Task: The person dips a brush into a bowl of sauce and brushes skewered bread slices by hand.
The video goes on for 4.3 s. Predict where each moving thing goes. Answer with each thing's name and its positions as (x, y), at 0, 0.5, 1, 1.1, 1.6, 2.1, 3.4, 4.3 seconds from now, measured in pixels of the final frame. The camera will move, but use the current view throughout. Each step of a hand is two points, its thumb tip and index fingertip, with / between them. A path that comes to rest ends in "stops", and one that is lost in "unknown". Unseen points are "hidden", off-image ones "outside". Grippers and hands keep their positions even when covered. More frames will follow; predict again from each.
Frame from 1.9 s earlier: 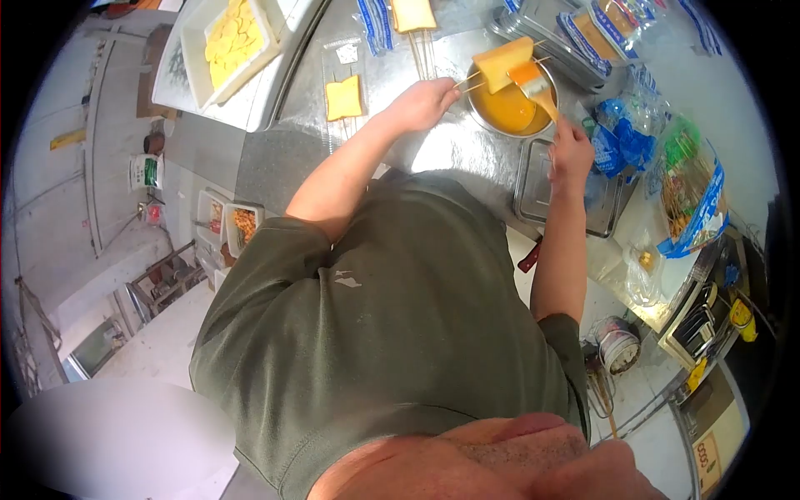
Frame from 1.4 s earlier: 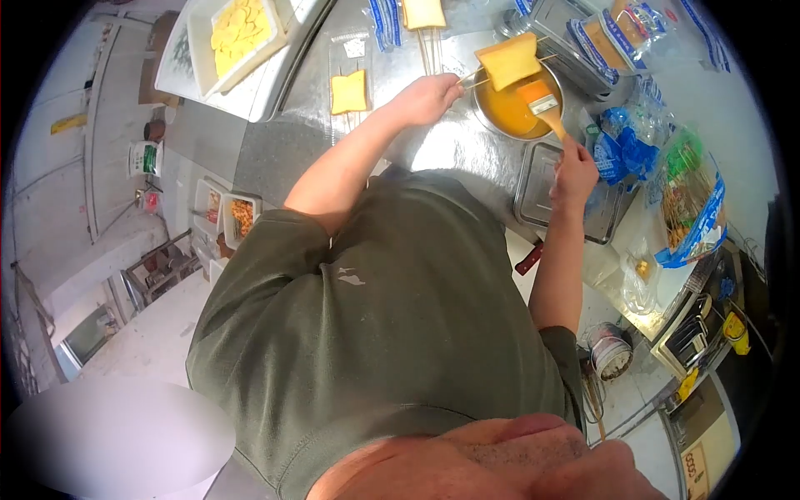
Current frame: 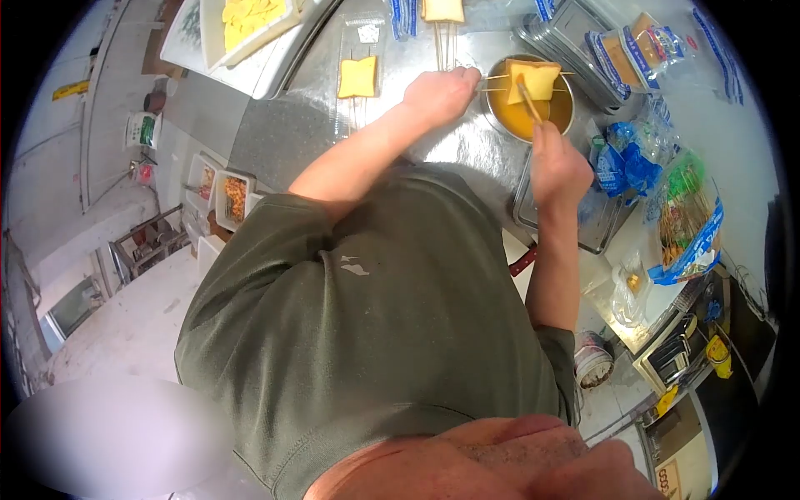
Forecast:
wooden basting brush: (529, 100) (545, 114) (535, 107) (536, 109) (542, 117) (541, 104) (564, 93) (511, 105)
skewered bread slice: (532, 81) (468, 64) (351, 73) stops
skewered bread slice: (442, 7) (442, 7) (442, 7) (442, 7) (442, 7) (443, 4) (512, 54) (516, 43)
left hand: (475, 95)/(465, 85) (414, 102)/(401, 92) (348, 122)/(334, 122) (352, 124)/(338, 124) (415, 70)/(405, 73) (440, 48)/(431, 50) (458, 88)/(450, 90) (460, 65)/(451, 67)
right hand: (544, 134)/(549, 129) (564, 148)/(562, 153) (557, 139)/(553, 142) (558, 143)/(555, 144) (561, 147)/(567, 147) (552, 111)/(560, 115) (578, 131)/(586, 127) (523, 106)/(531, 108)

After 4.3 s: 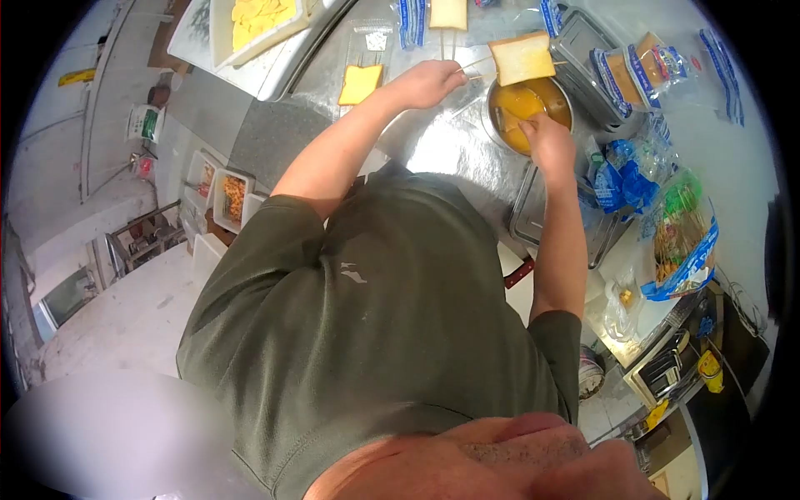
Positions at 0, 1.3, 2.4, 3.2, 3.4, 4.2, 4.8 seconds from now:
wooden basting brush: (512, 120) (524, 124) (548, 110) (523, 125) (522, 123) (574, 119) (560, 118)
skewered bread slice: (521, 59) (523, 78) (547, 98) (525, 68) (523, 67) (536, 95) (542, 95)
left hand: (465, 78)/(456, 80) (465, 87)/(456, 86) (493, 110)/(483, 108) (471, 89)/(463, 89) (469, 87)/(461, 87) (481, 106)/(469, 105) (487, 108)/(476, 106)
right hand: (525, 122)/(533, 123) (540, 131)/(548, 139) (563, 150)/(554, 154) (537, 135)/(545, 143) (540, 127)/(546, 132) (590, 154)/(583, 160) (574, 151)/(566, 159)

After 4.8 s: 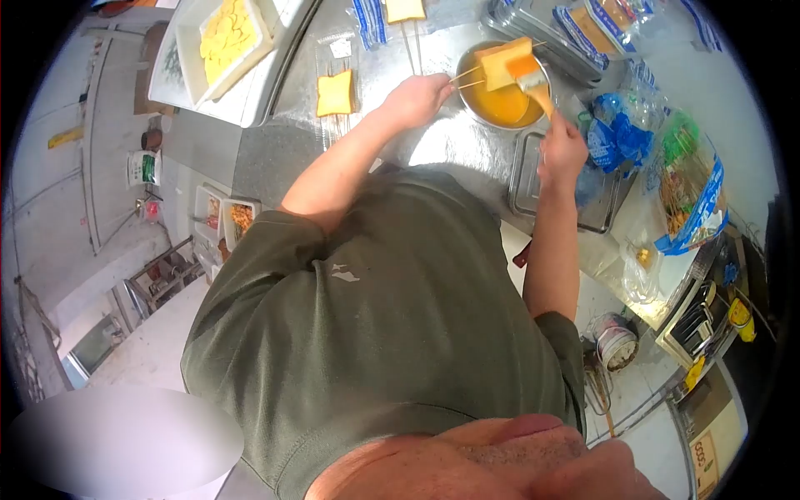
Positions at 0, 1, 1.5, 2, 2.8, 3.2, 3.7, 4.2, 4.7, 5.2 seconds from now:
wooden basting brush: (532, 82) (516, 100) (482, 94) (522, 87) (523, 91) (490, 99) (532, 79) (512, 84) (488, 99) (528, 77)
skewered bread slice: (504, 62) (493, 41) (463, 17) (500, 48) (494, 50) (483, 41) (495, 57) (494, 56) (486, 38) (505, 52)
left hand: (455, 88)/(444, 89) (436, 81)/(426, 69) (425, 70)/(413, 68) (443, 67)/(433, 66) (440, 70)/(429, 71) (432, 71)/(422, 73) (443, 83)/(433, 85) (444, 82)/(434, 83) (436, 71)/(428, 72) (457, 80)/(445, 82)
right hand: (554, 113)/(548, 123) (541, 114)/(545, 117) (489, 87)/(499, 89) (557, 113)/(563, 110) (550, 112)/(552, 113) (508, 98)/(514, 102) (547, 105)/(551, 106) (523, 111)/(526, 111) (507, 99)/(516, 104) (552, 114)/(544, 116)

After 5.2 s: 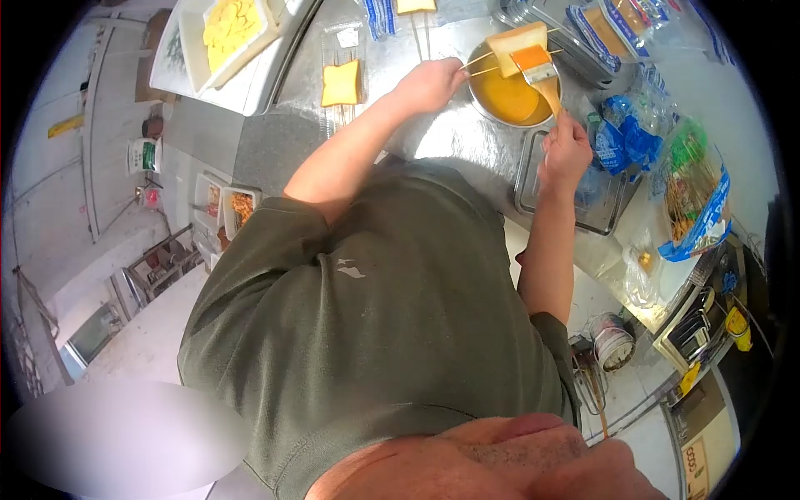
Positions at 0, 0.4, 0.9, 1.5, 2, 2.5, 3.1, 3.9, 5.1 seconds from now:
wooden basting brush: (540, 75) (539, 82) (528, 94) (553, 81) (555, 80) (548, 65) (537, 89) (532, 78) (558, 65)
skewered bread slice: (518, 49) (518, 51) (506, 37) (504, 45) (510, 55) (513, 59) (503, 47) (517, 51) (524, 57)
left hand: (467, 75)/(455, 76) (466, 77)/(453, 79) (456, 68)/(445, 70) (452, 73)/(439, 76) (458, 81)/(446, 83) (460, 83)/(447, 85) (449, 75)/(438, 77) (466, 76)/(455, 77) (459, 82)/(446, 70)
right hand: (563, 113)/(555, 115) (560, 117)/(552, 123) (558, 115)/(561, 117) (577, 112)/(572, 116) (577, 113)/(570, 121) (573, 99)/(568, 106) (564, 115)/(559, 120) (557, 110)/(552, 115) (590, 108)/(590, 109)

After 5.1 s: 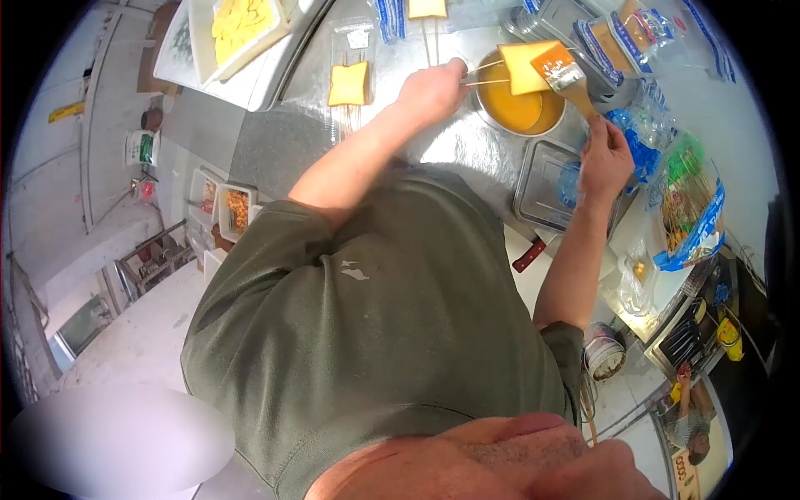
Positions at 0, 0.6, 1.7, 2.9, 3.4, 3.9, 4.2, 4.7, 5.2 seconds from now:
wooden basting brush: (565, 77) (541, 84) (544, 96) (526, 103) (515, 95) (509, 91) (504, 96) (510, 95) (533, 89)
skewered bread slice: (531, 67) (529, 63) (398, 52) (345, 82) stops
skewered bread slice: (428, 7) (428, 7) (428, 7) (424, 1) outside outside outside (467, 3) (488, 31)
left hand: (469, 88)/(456, 76) (475, 95)/(461, 88) (383, 118)/(372, 123) (433, 49)/(422, 52) (423, 35)/(428, 39) (407, 43)/(413, 51) (435, 64)/(440, 68) (442, 61)/(445, 72) (441, 74)/(433, 77)
right hand: (594, 120)/(593, 121) (565, 121)/(560, 124) (568, 133)/(565, 130) (548, 113)/(552, 114) (532, 89)/(538, 94) (527, 86)/(533, 88) (518, 90)/(525, 93) (525, 90)/(534, 94) (559, 121)/(562, 120)

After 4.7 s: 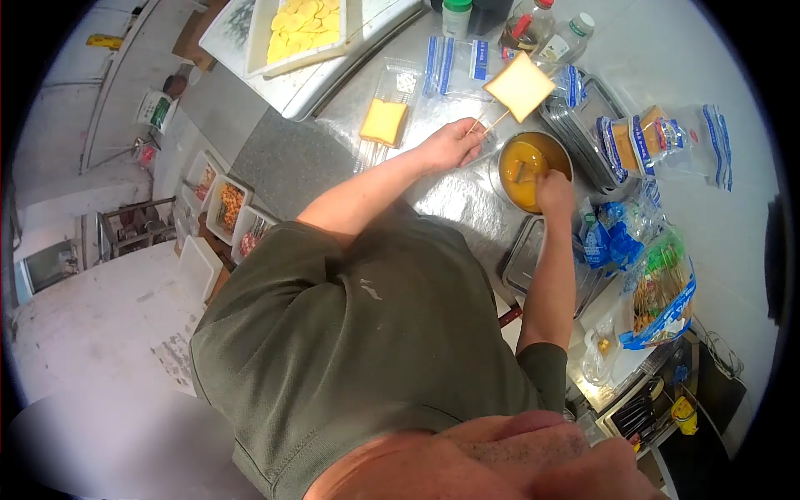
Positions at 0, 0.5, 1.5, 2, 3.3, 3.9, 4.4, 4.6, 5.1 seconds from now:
wooden basting brush: (526, 174) (550, 176) (516, 180) (549, 175) (559, 178) (559, 174) (528, 185) (529, 174) (569, 170)
skewered bread slice: (520, 86) (532, 120) (541, 135) (562, 158) (550, 149) (560, 164) (544, 138) (544, 137) (557, 168)
left hand: (484, 133)/(482, 143) (478, 144)/(469, 144) (486, 137)/(475, 136) (504, 151)/(494, 147) (497, 155)/(486, 153) (505, 167)/(494, 164) (489, 148)/(478, 145) (488, 147)/(478, 145) (500, 168)/(488, 165)
right hand: (541, 173)/(547, 177) (565, 208)/(567, 207) (527, 179)/(530, 182) (577, 205)/(579, 201) (569, 216)/(565, 216) (564, 213)/(556, 214) (540, 192)/(544, 194) (551, 189)/(553, 192) (577, 207)/(573, 208)

